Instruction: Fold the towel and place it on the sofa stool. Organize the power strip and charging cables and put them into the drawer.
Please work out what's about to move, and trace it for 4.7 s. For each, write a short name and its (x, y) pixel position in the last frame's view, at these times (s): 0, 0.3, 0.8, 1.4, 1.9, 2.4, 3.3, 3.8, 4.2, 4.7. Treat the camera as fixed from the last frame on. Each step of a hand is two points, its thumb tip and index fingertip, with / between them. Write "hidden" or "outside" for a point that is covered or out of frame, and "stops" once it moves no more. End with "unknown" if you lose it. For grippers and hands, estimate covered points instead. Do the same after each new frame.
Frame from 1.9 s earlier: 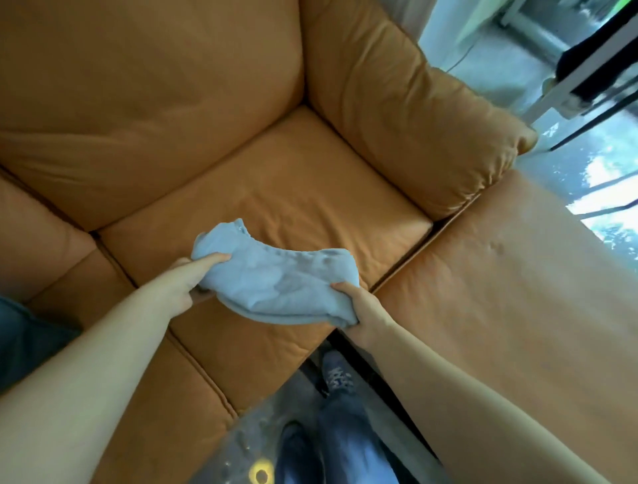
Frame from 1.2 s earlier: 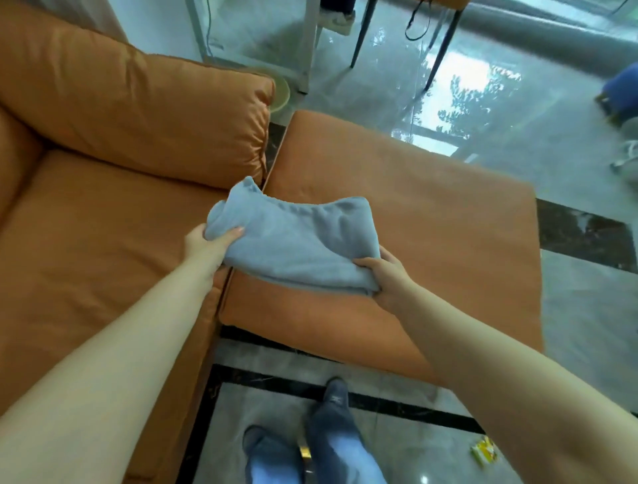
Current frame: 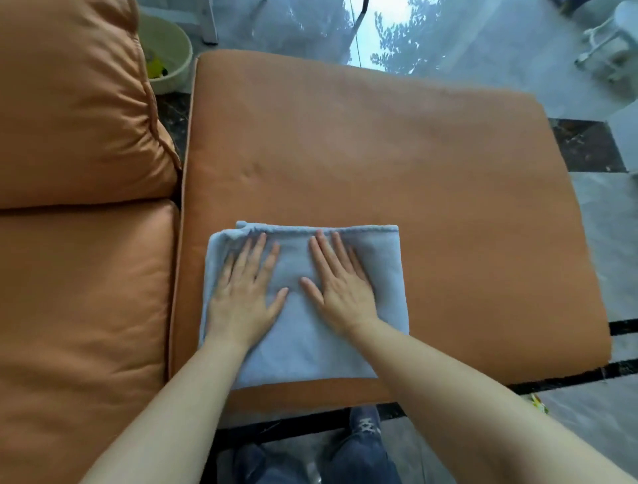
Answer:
light blue folded towel: (302, 301) (330, 294) stops
left hand: (283, 289)/(276, 247) (282, 309)/(265, 264) (247, 333)/(238, 287) (295, 319)/(292, 310) (576, 465)/outside unknown
right hand: (308, 276)/(316, 240) (366, 291)/(392, 258) (380, 336)/(391, 300) (460, 281)/(442, 260) outside unknown

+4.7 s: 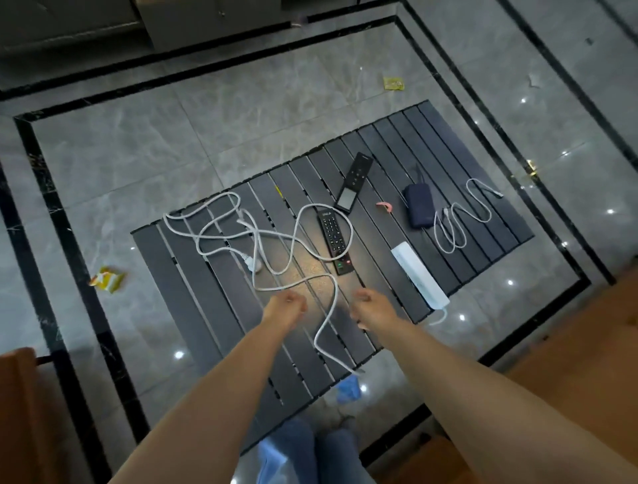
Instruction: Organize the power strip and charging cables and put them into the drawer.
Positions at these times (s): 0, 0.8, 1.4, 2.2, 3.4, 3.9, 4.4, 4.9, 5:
white power strip with cord: (420, 275) (418, 274) (429, 301) (424, 442) outside outside outside outside outside
left hand: (301, 300)/(305, 304) (366, 314)/(371, 318) (419, 316)/(436, 275) (458, 465)/(432, 423) outside outside unknown
right hand: (347, 302)/(347, 296) (429, 293)/(432, 271) (444, 322)/(441, 291) (516, 471)/(500, 373) outside outside outside unknown

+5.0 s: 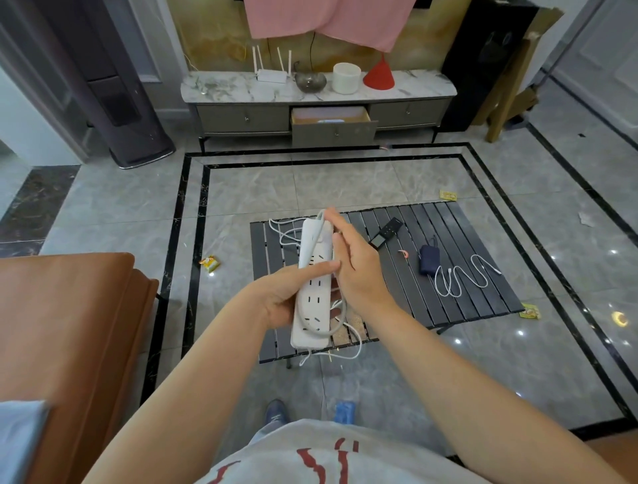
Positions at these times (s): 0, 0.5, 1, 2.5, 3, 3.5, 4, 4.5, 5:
white power strip with cord: (314, 283) (318, 295) (313, 289) (292, 297) (298, 297) (299, 286) (291, 256) (300, 294) (302, 291)
left hand: (341, 270)/(342, 277) (343, 275)/(349, 288) (341, 283)/(343, 275) (323, 274)/(311, 272) (327, 266)/(315, 265) (324, 276)/(322, 264) (307, 246)/(310, 237) (321, 287)/(327, 286) (333, 267)/(331, 272)
right hand: (338, 236)/(326, 214) (326, 224)/(322, 193) (332, 219)/(328, 194) (334, 252)/(320, 255) (314, 253)/(303, 252) (322, 254)/(316, 258) (346, 326)/(354, 339) (332, 291)/(325, 279) (327, 267)/(325, 257)

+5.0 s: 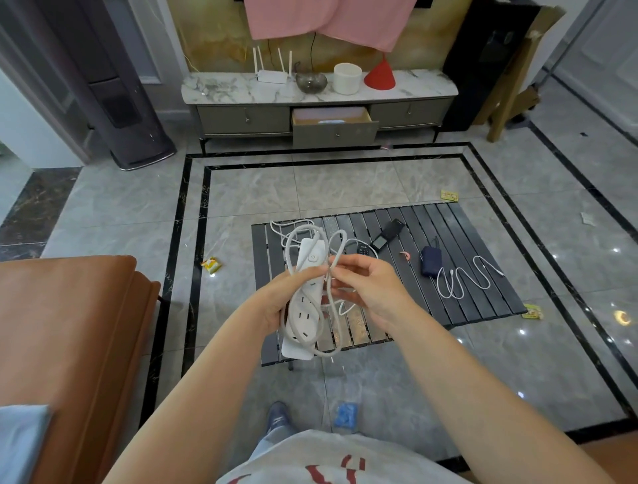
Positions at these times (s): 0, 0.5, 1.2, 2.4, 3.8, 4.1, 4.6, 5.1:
white power strip with cord: (305, 297) (302, 298) (293, 283) (270, 268) (296, 292) (297, 289) (282, 273) (286, 273)
left hand: (336, 273)/(333, 278) (325, 299)/(325, 282) (312, 288)/(323, 273) (290, 253)/(283, 253) (328, 287)/(319, 273) (321, 287)/(323, 266) (296, 269)/(306, 256) (309, 240)/(303, 249)
right hand: (330, 273)/(328, 263) (361, 238)/(354, 242) (293, 279)/(291, 290) (301, 272)/(295, 274) (332, 225)/(327, 238) (332, 260)/(322, 232) (323, 258)/(315, 272) (316, 262)/(302, 244)

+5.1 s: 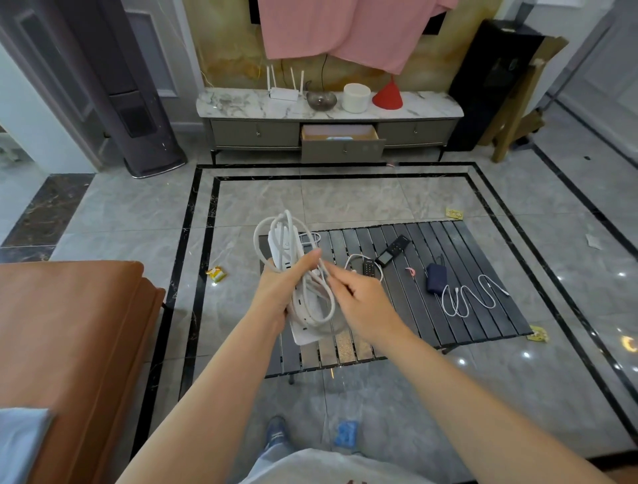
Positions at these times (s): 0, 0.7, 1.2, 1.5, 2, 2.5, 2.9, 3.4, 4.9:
white power strip with cord: (298, 284) (298, 281) (289, 288) (310, 287) (300, 262) (304, 268) (290, 276) (289, 280) (304, 313)
left hand: (323, 253)/(315, 261) (315, 270)/(317, 265) (306, 279)/(315, 271) (332, 280)/(335, 265) (327, 244)/(316, 241) (326, 260)/(330, 250) (304, 253)/(308, 250) (309, 255)/(302, 259) (337, 306)/(335, 300)
right hand: (329, 274)/(315, 256) (347, 286)/(344, 302) (353, 242)/(347, 243) (339, 226)/(335, 220) (322, 225)/(318, 221) (329, 237)/(305, 239) (340, 241)/(333, 228) (305, 284)/(291, 273) (325, 288)/(331, 265)

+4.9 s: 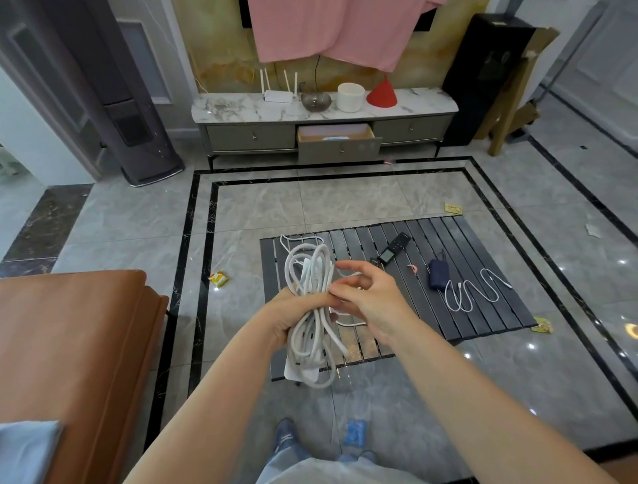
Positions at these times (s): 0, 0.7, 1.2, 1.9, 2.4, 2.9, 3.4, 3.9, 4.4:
white power strip with cord: (310, 315) (298, 310) (300, 298) (298, 294) (296, 288) (296, 307) (311, 311) (316, 308) (299, 307)
left hand: (343, 307)/(340, 301) (314, 301)/(336, 287) (323, 282)/(325, 282) (302, 266)/(310, 269) (301, 263)/(323, 258) (311, 289)/(332, 293) (343, 309)/(342, 302) (338, 302)/(350, 292) (318, 284)/(339, 275)
right hand: (330, 289)/(335, 266) (349, 289)/(339, 298) (347, 262)/(333, 258) (366, 262)/(353, 284) (321, 324)/(308, 346) (348, 277)/(340, 279) (331, 266)/(332, 262) (342, 240)/(346, 256) (336, 291)/(326, 299)

